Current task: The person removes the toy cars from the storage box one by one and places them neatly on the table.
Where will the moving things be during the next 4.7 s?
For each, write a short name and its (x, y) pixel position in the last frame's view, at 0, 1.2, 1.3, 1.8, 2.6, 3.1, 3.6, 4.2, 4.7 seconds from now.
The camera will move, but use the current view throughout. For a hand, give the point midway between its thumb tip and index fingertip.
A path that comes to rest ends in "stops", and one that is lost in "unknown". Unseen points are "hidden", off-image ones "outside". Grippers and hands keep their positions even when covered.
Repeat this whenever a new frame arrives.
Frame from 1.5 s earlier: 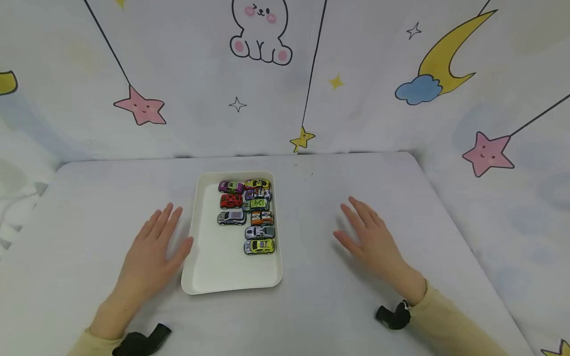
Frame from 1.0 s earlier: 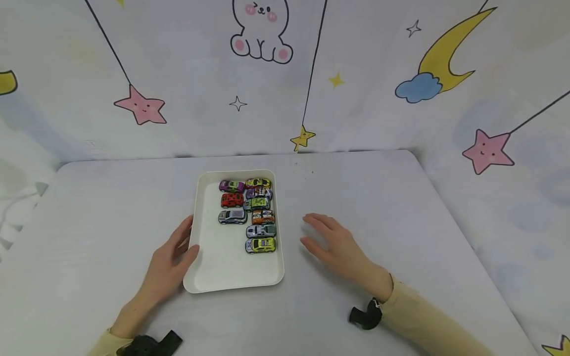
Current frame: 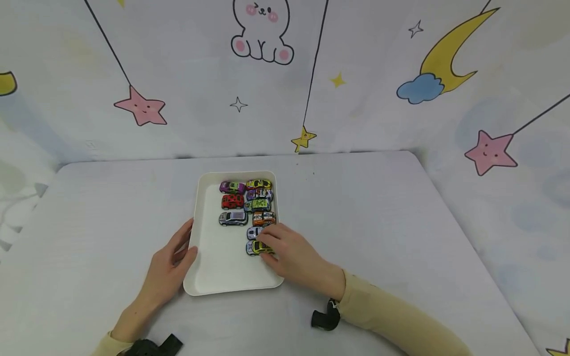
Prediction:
yellow and white toy car: (261, 247) (257, 255) (257, 255) (257, 255) (255, 255) (254, 254) (256, 248) (261, 232) (282, 210)
right hand: (259, 249) (257, 258) (258, 257) (256, 258) (255, 258) (255, 257) (258, 251) (268, 232) (284, 211)

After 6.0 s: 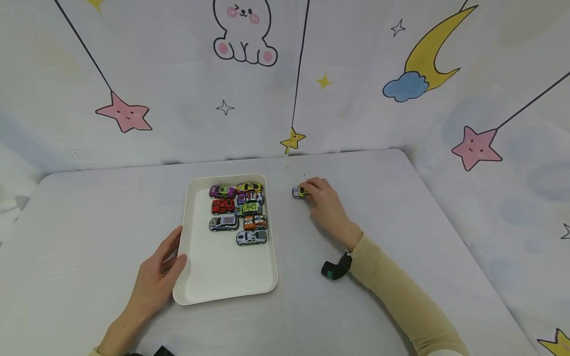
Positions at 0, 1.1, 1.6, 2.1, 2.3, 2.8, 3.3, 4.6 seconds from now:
right hand: (307, 191) (308, 189) (307, 187) (310, 185) (311, 185) (276, 211) (259, 231) (246, 242)

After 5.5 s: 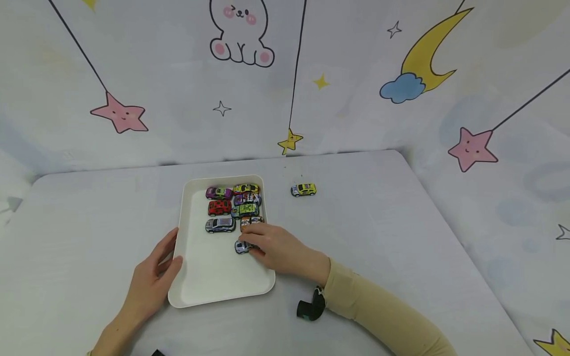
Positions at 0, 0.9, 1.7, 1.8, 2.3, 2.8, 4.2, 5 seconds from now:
white and green toy car: (249, 245) (249, 251) (250, 250) (249, 250) (249, 250) (247, 250) (269, 215) (278, 210)
right hand: (245, 247) (247, 252) (246, 251) (245, 252) (246, 251) (244, 251) (267, 216) (277, 210)

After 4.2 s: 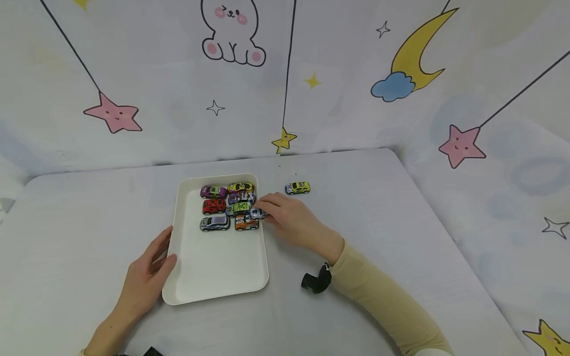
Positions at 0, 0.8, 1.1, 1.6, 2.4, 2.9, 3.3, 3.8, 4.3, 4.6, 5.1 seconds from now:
white and green toy car: (263, 213) (272, 208) (277, 207) (287, 207) (294, 206) (298, 202) stops
right hand: (261, 213) (271, 208) (276, 206) (287, 208) (292, 206) (299, 201) (302, 198) stops

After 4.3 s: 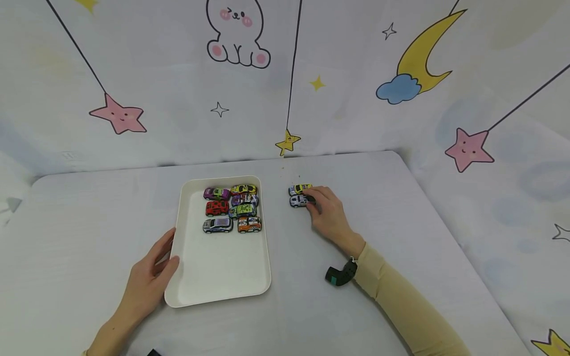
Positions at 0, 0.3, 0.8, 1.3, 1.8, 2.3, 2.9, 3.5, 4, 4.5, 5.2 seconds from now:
right hand: (307, 198) (308, 198) (307, 198) (291, 208) (270, 226) (255, 232) (244, 225) (245, 231) stops

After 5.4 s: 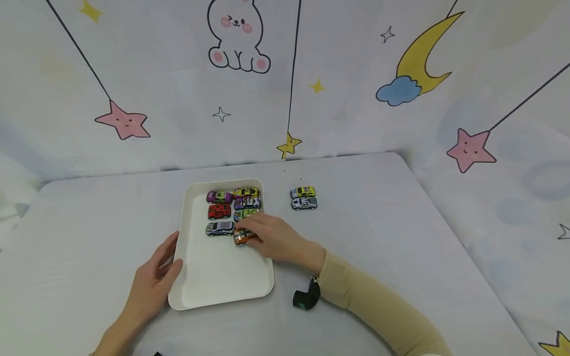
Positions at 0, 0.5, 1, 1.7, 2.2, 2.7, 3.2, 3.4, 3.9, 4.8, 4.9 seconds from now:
orange and white toy car: (245, 235) (244, 232) (259, 224) (284, 218) (295, 220) (300, 219) (302, 217) stops
right hand: (242, 235) (242, 234) (257, 225) (282, 220) (294, 219) (300, 219) (303, 216) (305, 214) (309, 211) (304, 215) (300, 218)

